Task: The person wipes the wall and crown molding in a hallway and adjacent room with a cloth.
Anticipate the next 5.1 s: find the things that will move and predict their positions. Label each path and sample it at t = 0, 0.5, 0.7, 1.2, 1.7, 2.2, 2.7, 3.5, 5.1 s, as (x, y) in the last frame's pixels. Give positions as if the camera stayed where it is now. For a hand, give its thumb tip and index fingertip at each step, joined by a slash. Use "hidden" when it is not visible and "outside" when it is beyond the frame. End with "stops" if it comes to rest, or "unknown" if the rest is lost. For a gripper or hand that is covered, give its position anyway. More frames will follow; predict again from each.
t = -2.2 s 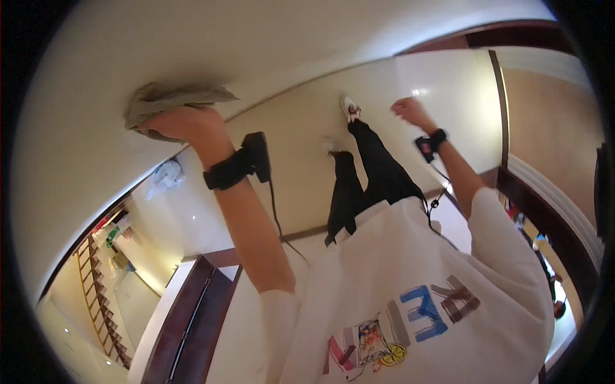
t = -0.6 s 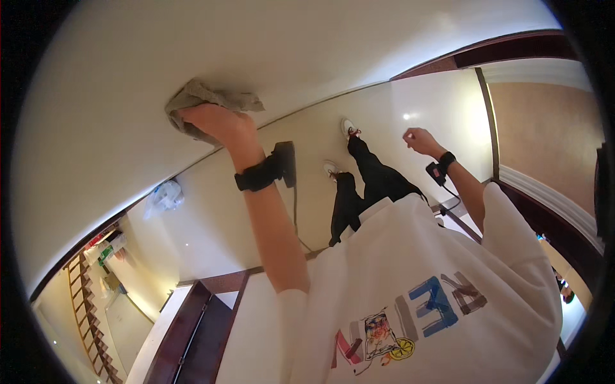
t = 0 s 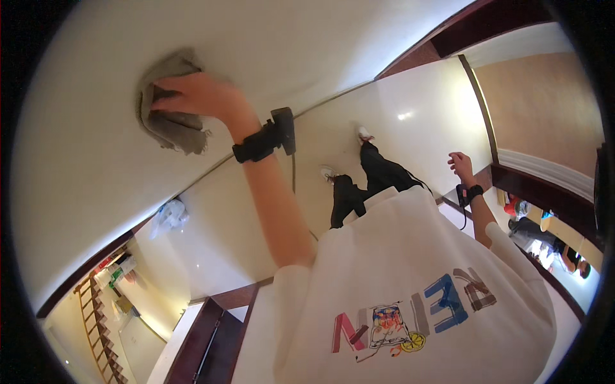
gray cleaning cloth: (173, 102) (171, 92) (232, 56) (272, 20) outside (329, 19) (329, 34) (329, 12) (312, 83)
left hand: (167, 67)/(146, 85) (172, 52)/(146, 94) (241, 21)/(211, 59) outside/(230, 17) unknown
right hand: (452, 154)/(448, 155) (461, 117)/(457, 117) (465, 97)/(460, 97) (471, 32)/(464, 30) unknown

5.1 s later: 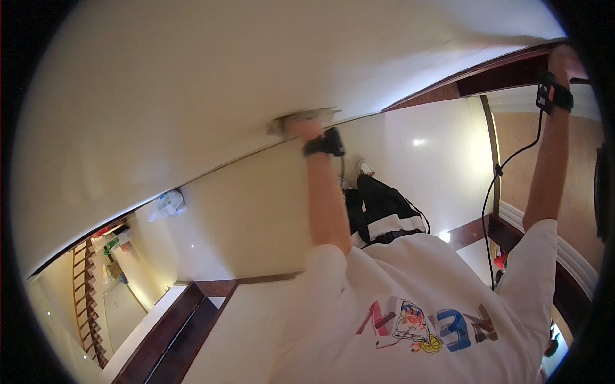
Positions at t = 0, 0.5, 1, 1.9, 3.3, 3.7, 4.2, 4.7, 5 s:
gray cleaning cloth: (299, 121) (310, 113) (127, 174) (128, 140) (310, 80) (311, 159) (321, 181) (325, 149) (314, 105)
left hand: (309, 106)/(296, 104) (305, 100)/(300, 87) (138, 138)/(109, 142) (150, 78)/(98, 128) (361, 53)/(283, 48) (327, 146)/(291, 132) (338, 173)/(332, 172) (348, 155)/(336, 149) (302, 172)/(293, 163)

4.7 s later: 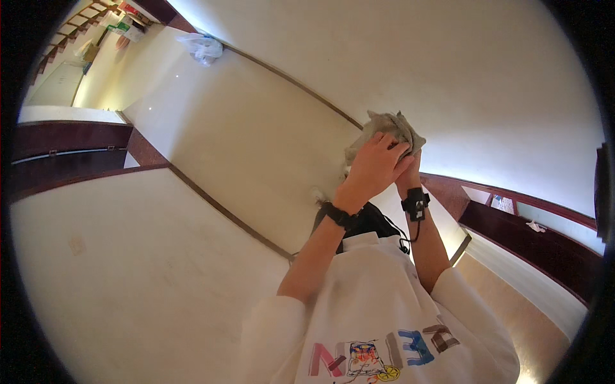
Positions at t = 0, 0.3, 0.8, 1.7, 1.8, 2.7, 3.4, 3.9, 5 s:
gray cleaning cloth: (389, 136) (405, 108) (426, 110) (416, 78) (420, 80) (339, 47) (272, 18) (408, 103) (293, 54)
left hand: (409, 156)/(404, 144) (366, 128)/(364, 116) (220, 91)/(222, 86) (190, 23)/(196, 20) (189, 21)/(194, 19) (169, 36)/(175, 33) (146, 48)/(151, 46) (176, 39)/(183, 38) (292, 33)/(304, 24)
right hand: (415, 133)/(398, 125) (431, 111)/(418, 102) (425, 103)/(428, 100) (412, 79)/(418, 81) (409, 74)/(418, 76) (337, 44)/(353, 49) (269, 23)/(284, 29) (394, 94)/(410, 100) (306, 45)/(307, 54)

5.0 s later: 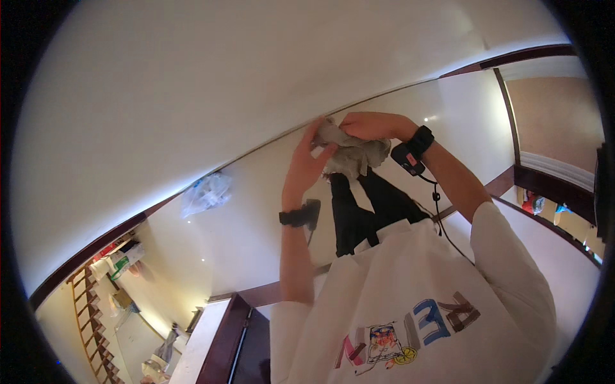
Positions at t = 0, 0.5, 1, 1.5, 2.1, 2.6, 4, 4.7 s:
gray cleaning cloth: (351, 151) (350, 132) (360, 126) (355, 88) (357, 95) (403, 76) (376, 36) (346, 73)
left hand: (328, 139)/(318, 118) (339, 145)/(328, 139) (369, 149)/(365, 132) (320, 167)/(314, 159) (273, 226)/(263, 221) (265, 246)/(253, 241) (244, 240)/(235, 235) (246, 239)/(237, 235)
right hand: (346, 133)/(345, 134) (372, 131)/(369, 127) (361, 126)/(357, 114) (357, 83)/(364, 80) (362, 89)/(372, 87) (412, 65)/(421, 63) (371, 3)/outside (344, 54)/(332, 46)

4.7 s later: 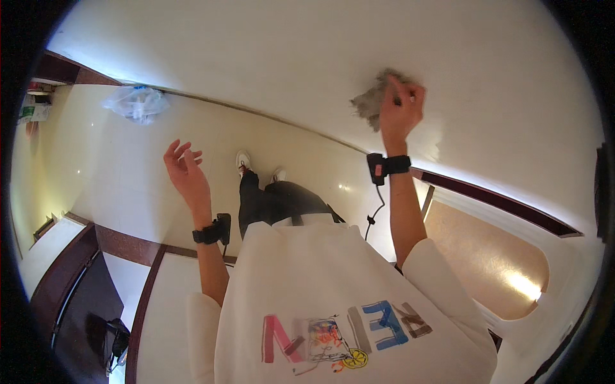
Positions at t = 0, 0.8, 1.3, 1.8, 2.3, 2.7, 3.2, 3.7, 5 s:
gray cleaning cloth: (381, 97) (347, 131) (335, 130) (332, 142) (340, 177) (380, 168) (384, 156) (392, 164) (436, 123)
left hand: (187, 151)/(180, 141) (298, 114)/(309, 117) (323, 120)/(319, 111) (346, 161)/(348, 154) (332, 161)/(334, 160) (345, 164)/(344, 151) (389, 160)/(380, 143) (393, 161)/(385, 146) (299, 151)/(289, 130)
right hand: (391, 88)/(393, 78) (390, 120)/(380, 102) (376, 133)/(363, 123) (351, 146)/(340, 148) (358, 175)/(349, 172) (391, 173)/(383, 163) (393, 160)/(398, 146) (389, 169)/(397, 152) (434, 124)/(437, 135)

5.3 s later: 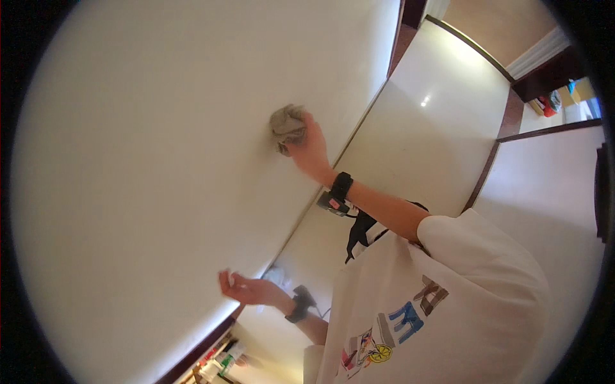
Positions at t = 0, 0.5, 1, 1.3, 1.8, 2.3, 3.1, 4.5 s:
gray cleaning cloth: (289, 128) (342, 47) (371, 0) (333, 82) (368, 16) (376, 5) (346, 56) outside
left hand: (232, 278)/(222, 274) (193, 149)/(150, 160) (100, 193)/(86, 246) (96, 185)/(80, 237) (90, 171)/(68, 227) (83, 171)/(63, 230) (92, 175)/(69, 230) (97, 167)/(73, 222)
right hand: (290, 141)/(302, 113) (340, 54)/(351, 43) outside (343, 70)/(351, 67) (371, 10)/(372, 10) outside (348, 51)/(353, 44) outside

